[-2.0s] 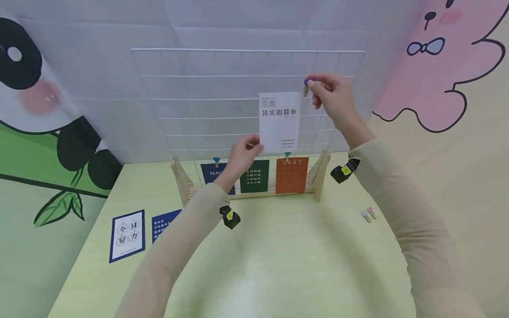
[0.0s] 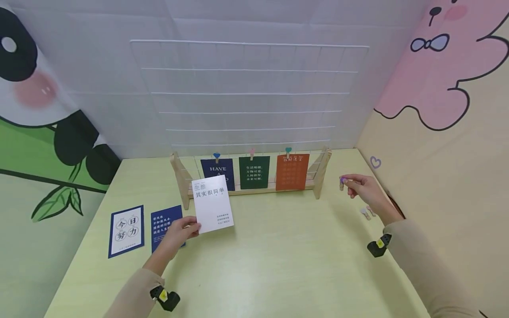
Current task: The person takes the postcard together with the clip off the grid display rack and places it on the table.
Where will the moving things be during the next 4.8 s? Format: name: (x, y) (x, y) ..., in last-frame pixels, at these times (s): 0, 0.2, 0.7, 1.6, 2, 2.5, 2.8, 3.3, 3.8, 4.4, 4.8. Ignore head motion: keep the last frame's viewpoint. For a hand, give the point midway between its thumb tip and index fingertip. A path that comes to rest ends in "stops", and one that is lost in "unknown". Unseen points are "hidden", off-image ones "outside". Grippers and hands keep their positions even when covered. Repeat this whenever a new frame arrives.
white postcard with black Chinese text: (212, 204) (210, 209) (207, 217) stops
purple heart clip: (342, 183) (344, 188) (354, 202) (356, 215) stops
left hand: (195, 222) (192, 226) (189, 233) (187, 234) (182, 232) (183, 206) (188, 193) (195, 187) (196, 182) (197, 179) (199, 177)
right hand: (334, 179) (336, 183) (346, 197) (347, 212) (347, 212) (338, 193) (324, 183) (303, 177) (279, 176) (256, 173) (244, 169)

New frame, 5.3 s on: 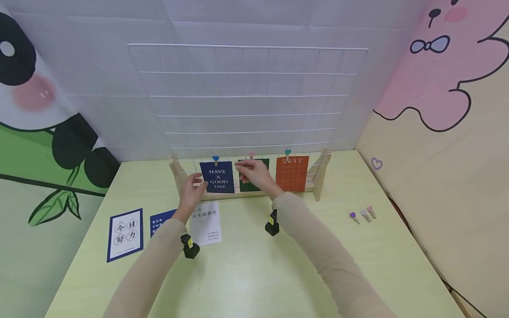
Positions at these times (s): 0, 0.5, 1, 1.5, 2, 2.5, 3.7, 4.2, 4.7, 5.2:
right hand: (230, 166) (217, 158) (211, 154) stops

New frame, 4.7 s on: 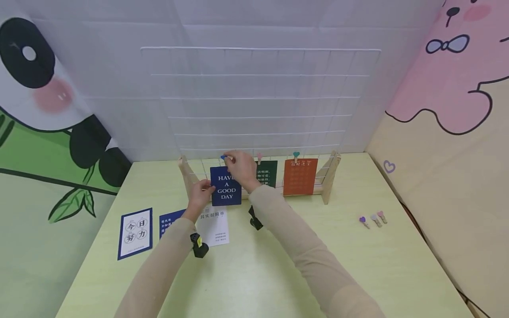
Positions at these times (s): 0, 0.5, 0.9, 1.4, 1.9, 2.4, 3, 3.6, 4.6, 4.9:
blue HAVE A GOOD DAY postcard: (226, 185) (227, 185) (225, 187) (225, 187) (224, 189) (224, 190) (223, 191) (225, 191) (239, 211) (245, 222)
blue heart clip: (224, 160) (224, 159) (224, 157) (222, 157) (222, 159) (221, 160) (220, 161) (220, 161) (257, 187) (272, 196)
left hand: (207, 184) (207, 183) (206, 185) (205, 186) (205, 188) (205, 189) (204, 189) (206, 191) (219, 210) (225, 219)
right hand: (218, 156) (218, 155) (217, 154) (216, 154) (215, 156) (214, 157) (213, 157) (212, 156) (248, 183) (264, 191)

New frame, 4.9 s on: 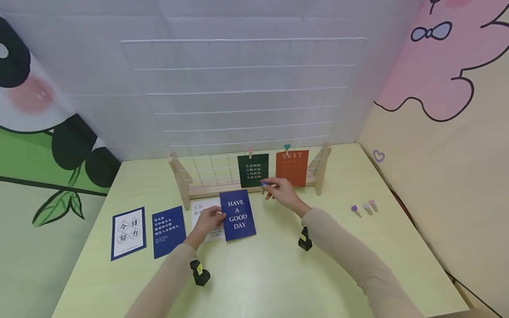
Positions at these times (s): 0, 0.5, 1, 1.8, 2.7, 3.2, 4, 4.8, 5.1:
blue heart clip: (263, 188) (295, 200) (331, 205) (341, 208) stops
left hand: (219, 212) (225, 218) (223, 213) (219, 203) (229, 172) (234, 168) (234, 170) stops
right hand: (256, 184) (287, 197) (322, 202) (332, 201) (264, 160) (246, 151) (242, 149) stops

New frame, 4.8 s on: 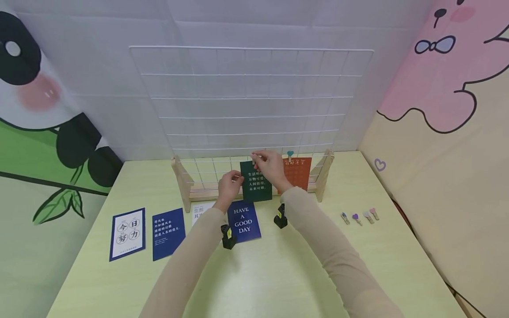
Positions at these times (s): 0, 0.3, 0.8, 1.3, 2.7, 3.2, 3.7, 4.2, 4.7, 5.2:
dark green postcard: (256, 181) (254, 182) (256, 192) (264, 207) (275, 220) stops
pink wooden clip: (254, 159) (255, 158) (269, 169) (296, 183) (340, 220) stops
left hand: (236, 176) (235, 177) (236, 188) (242, 201) (253, 209) (252, 210) (253, 197) (263, 189) (266, 181) (273, 171)
right hand: (244, 155) (245, 152) (260, 163) (288, 179) (331, 217) (332, 216) (322, 188) (304, 165) (293, 154) (284, 153)

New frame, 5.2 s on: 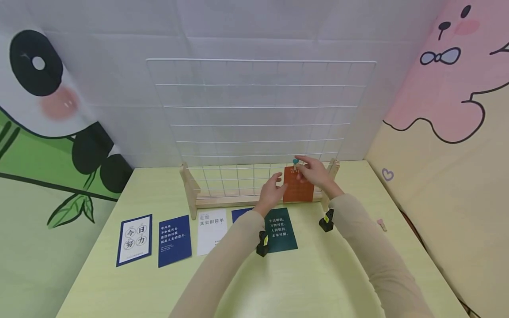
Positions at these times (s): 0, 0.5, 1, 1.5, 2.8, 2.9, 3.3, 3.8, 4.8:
orange postcard: (299, 184) (299, 184) (298, 185) (300, 190) (304, 210) (306, 214) (310, 227) (310, 236) (311, 234)
teal heart clip: (295, 163) (295, 163) (295, 164) (294, 166) (310, 179) (314, 183) (326, 203) (334, 225) (335, 234)
left hand: (277, 178) (278, 174) (279, 177) (280, 178) (280, 197) (281, 201) (286, 213) (287, 221) (288, 218)
right hand: (288, 161) (287, 160) (287, 162) (287, 162) (302, 175) (307, 180) (318, 198) (327, 221) (328, 227)

